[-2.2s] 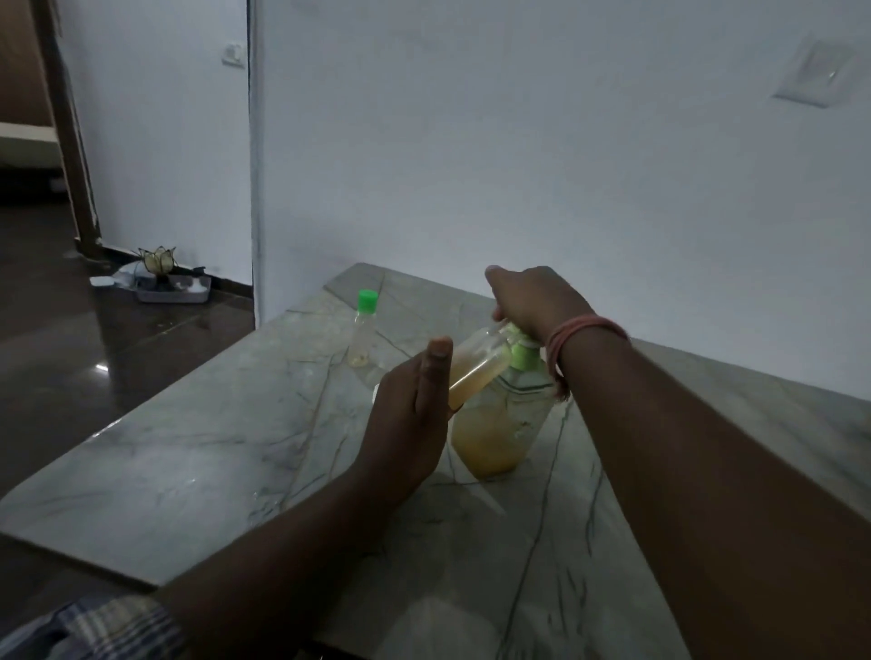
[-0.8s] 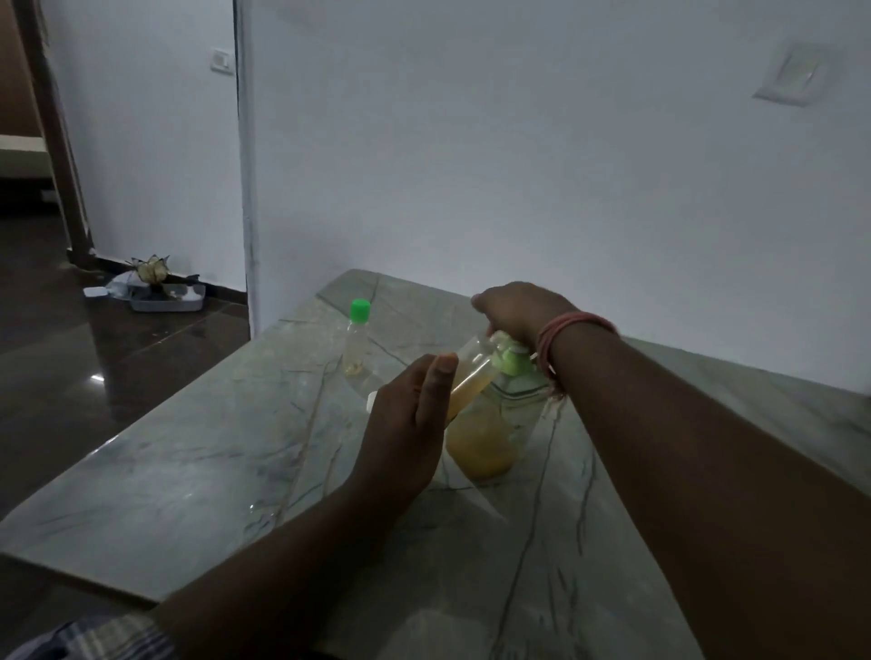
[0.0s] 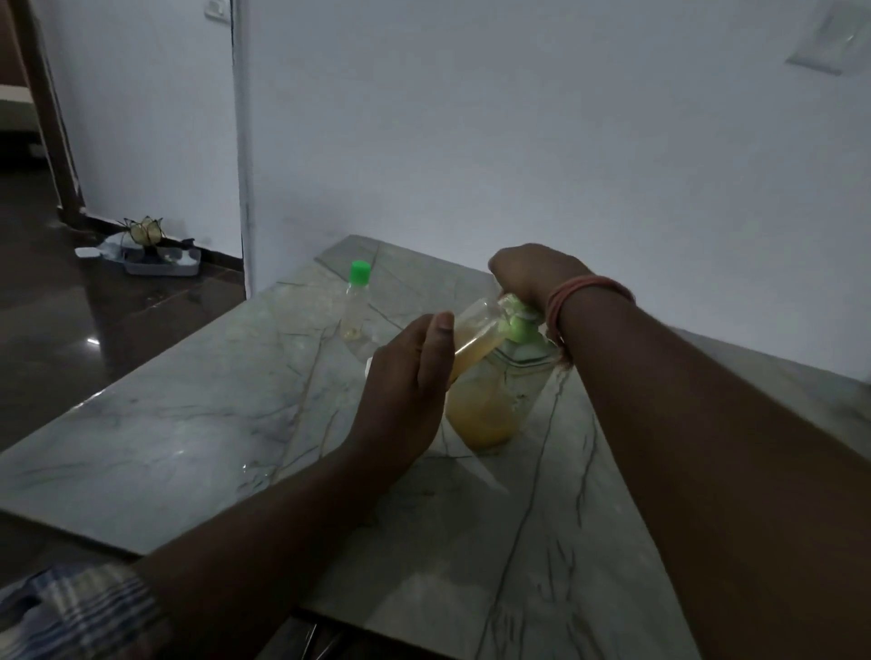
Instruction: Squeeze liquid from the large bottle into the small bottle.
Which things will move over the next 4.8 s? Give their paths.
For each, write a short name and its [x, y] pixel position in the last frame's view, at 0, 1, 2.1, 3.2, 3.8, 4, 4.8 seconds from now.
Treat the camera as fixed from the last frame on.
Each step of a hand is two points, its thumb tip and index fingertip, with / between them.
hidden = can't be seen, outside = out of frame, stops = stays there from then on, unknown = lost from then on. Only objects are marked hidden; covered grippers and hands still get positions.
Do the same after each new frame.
right hand: [496, 263]/[492, 291] [482, 267]/[493, 290] [496, 267]/[493, 293] [486, 265]/[489, 294] [484, 262]/[489, 289] [473, 270]/[488, 283] [490, 262]/[489, 289]

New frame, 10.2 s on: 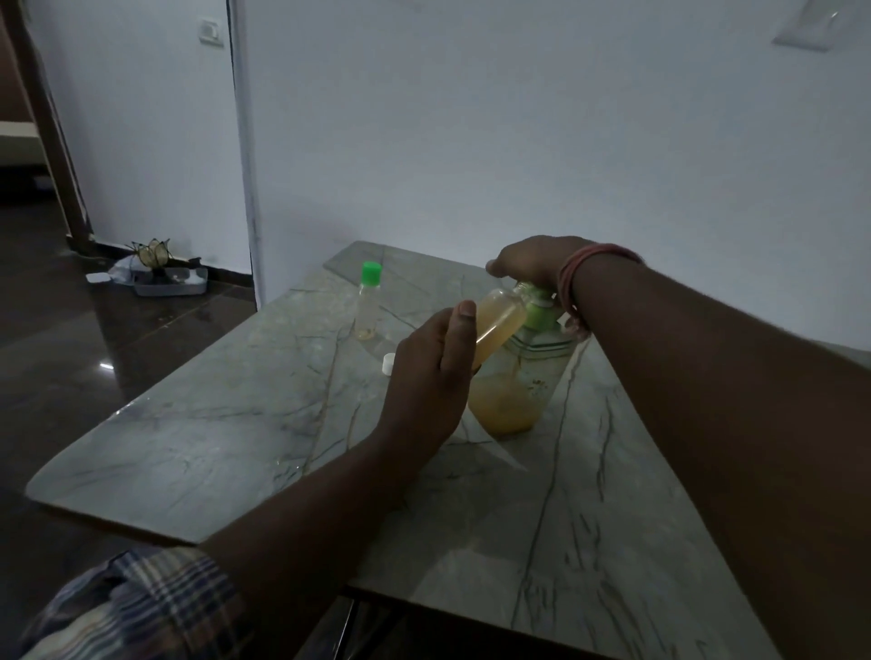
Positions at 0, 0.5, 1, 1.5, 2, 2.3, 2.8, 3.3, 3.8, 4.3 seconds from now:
right hand: [492, 263]/[508, 278] [496, 256]/[514, 278] [480, 261]/[506, 281] [492, 249]/[504, 274] [494, 250]/[507, 275] [487, 262]/[505, 277] [487, 243]/[505, 267] [510, 252]/[510, 276] [519, 261]/[514, 284] [505, 251]/[505, 281]

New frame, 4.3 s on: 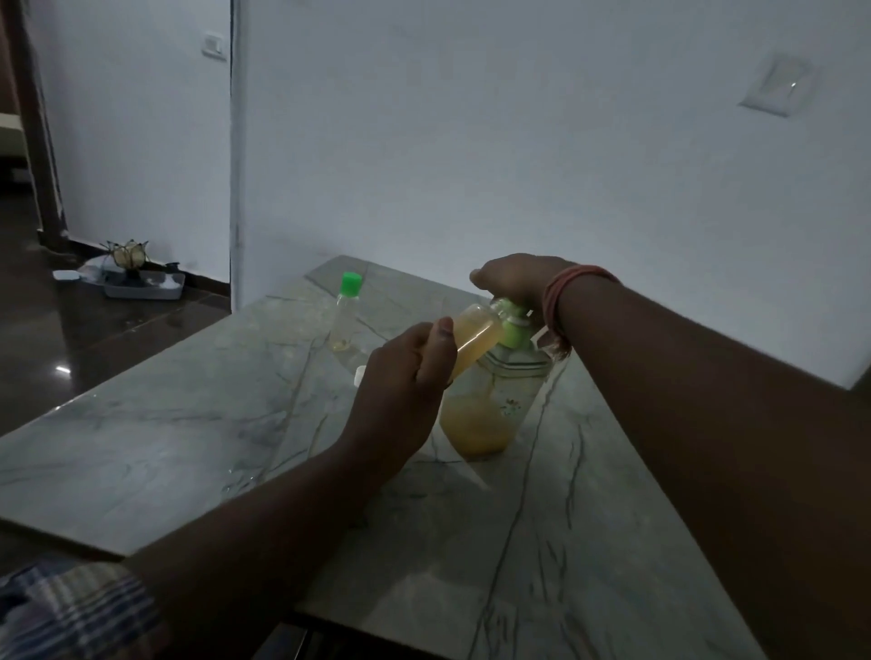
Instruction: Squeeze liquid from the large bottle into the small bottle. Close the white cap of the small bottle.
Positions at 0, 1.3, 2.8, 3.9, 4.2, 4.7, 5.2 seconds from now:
small bottle of amber liquid: [465, 342] [467, 342] [468, 341] [468, 346] [434, 329] [336, 285] [356, 323]
white bottle cap: [361, 376] [361, 376] [361, 376] [361, 376] [361, 376] [361, 376] [385, 308]
left hand: [448, 318]/[462, 364] [448, 317]/[460, 356] [451, 323]/[460, 370] [446, 322]/[464, 358] [409, 316]/[437, 330] [314, 277]/[329, 280] [346, 316]/[354, 309]
right hand: [485, 269]/[484, 299] [477, 270]/[480, 296] [466, 264]/[482, 289] [521, 204]/[498, 245] [484, 188]/[476, 238] [354, 373]/[392, 353] [382, 318]/[380, 294]

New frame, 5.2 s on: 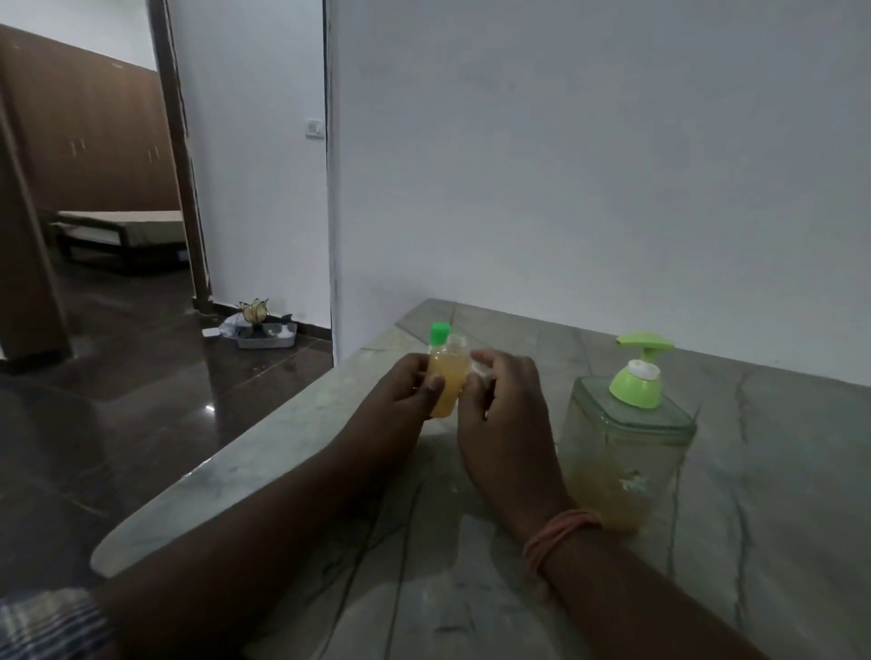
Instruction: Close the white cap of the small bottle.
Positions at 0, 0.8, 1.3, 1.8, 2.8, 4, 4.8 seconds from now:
small bottle of amber liquid: [448, 378] [461, 393] [468, 407] [475, 403] [472, 408] [493, 375] [493, 375]
white bottle cap: [479, 367] [478, 362] [488, 366] [483, 366] [485, 367] [499, 352] [499, 352]
green bottle cap: [440, 333] [440, 333] [440, 333] [440, 333] [440, 333] [440, 333] [448, 359]
left hand: [437, 372]/[444, 363] [457, 388]/[455, 375] [462, 395]/[461, 385] [467, 406]/[467, 392] [481, 420]/[474, 415] [427, 394]/[398, 332] [469, 394]/[468, 366]
right hand: [475, 375]/[471, 348] [488, 358]/[480, 330] [470, 363]/[490, 348] [492, 357]/[480, 342] [490, 358]/[484, 357] [449, 394]/[502, 357] [451, 334]/[467, 335]

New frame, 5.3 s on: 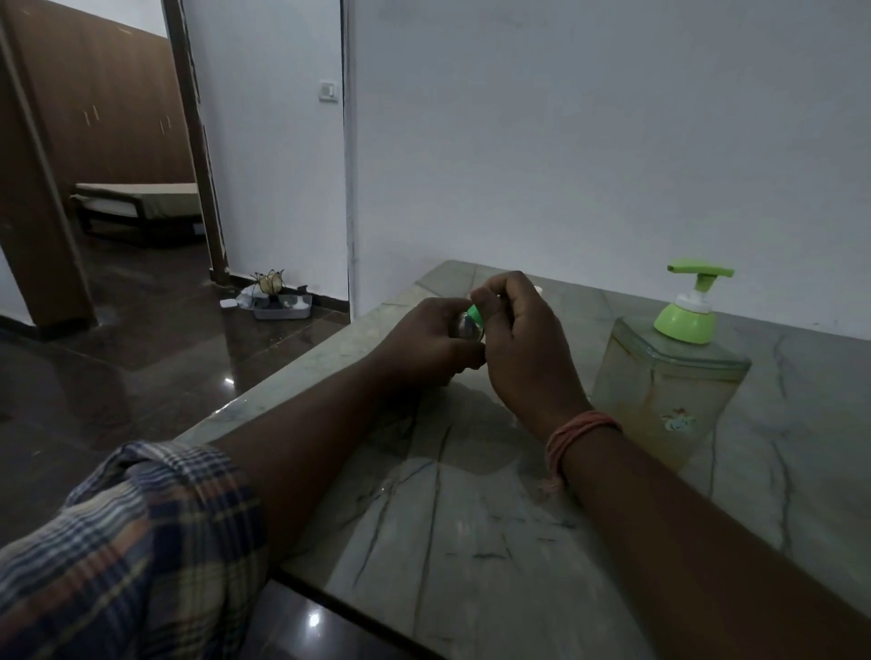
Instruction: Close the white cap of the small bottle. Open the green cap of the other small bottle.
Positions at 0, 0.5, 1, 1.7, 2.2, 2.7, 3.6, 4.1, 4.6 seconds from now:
small empty clear bottle: [467, 329] [469, 334] [471, 333] [448, 306] [424, 284] [444, 285] [652, 280] [699, 300] [709, 306]
green bottle cap: [475, 313] [502, 307] [506, 308] [497, 318] [479, 357] [475, 358] hidden hidden [492, 360]
left hand: [485, 351]/[489, 341] [503, 345]/[496, 326] [502, 344]/[495, 322] [478, 318]/[461, 298] [442, 305]/[439, 281] [461, 316]/[457, 285] [594, 310]/[600, 258] [616, 332]/[611, 314] [620, 324]/[617, 320]
right hand: [485, 288]/[480, 300] [478, 295]/[489, 293] [492, 291]/[495, 292] [501, 322]/[486, 295] [468, 356]/[470, 341] [457, 350]/[474, 318] [691, 214]/[669, 277] [650, 255]/[654, 294] [638, 260]/[658, 282]

